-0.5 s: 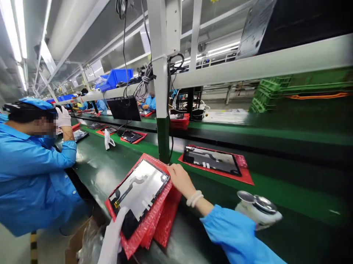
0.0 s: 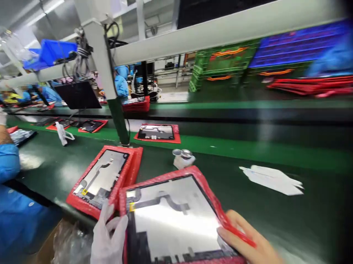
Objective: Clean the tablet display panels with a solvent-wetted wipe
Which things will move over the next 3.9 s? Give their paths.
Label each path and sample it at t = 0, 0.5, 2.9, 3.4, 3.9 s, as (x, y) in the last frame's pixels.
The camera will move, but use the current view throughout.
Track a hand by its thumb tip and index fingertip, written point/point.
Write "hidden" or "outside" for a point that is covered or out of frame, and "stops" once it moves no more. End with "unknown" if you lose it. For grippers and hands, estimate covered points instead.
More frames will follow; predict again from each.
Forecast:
tablet display panel with silver back: (174, 222) (231, 241) hidden hidden (228, 248)
red bubble-wrap sleeve: (176, 218) (230, 243) (232, 246) stops
left hand: (127, 222)/(114, 205) (192, 214)/(187, 212) unknown
right hand: (216, 224)/(231, 235) outside (239, 160)/(244, 160) stops

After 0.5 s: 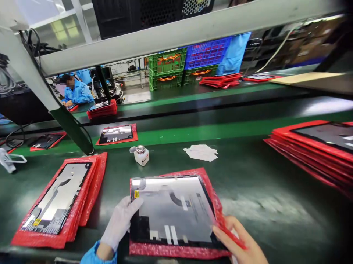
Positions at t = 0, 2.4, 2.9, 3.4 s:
tablet display panel with silver back: (171, 210) hidden hidden (176, 216)
right hand: (214, 222)/(223, 229) (176, 144)/(181, 143) stops

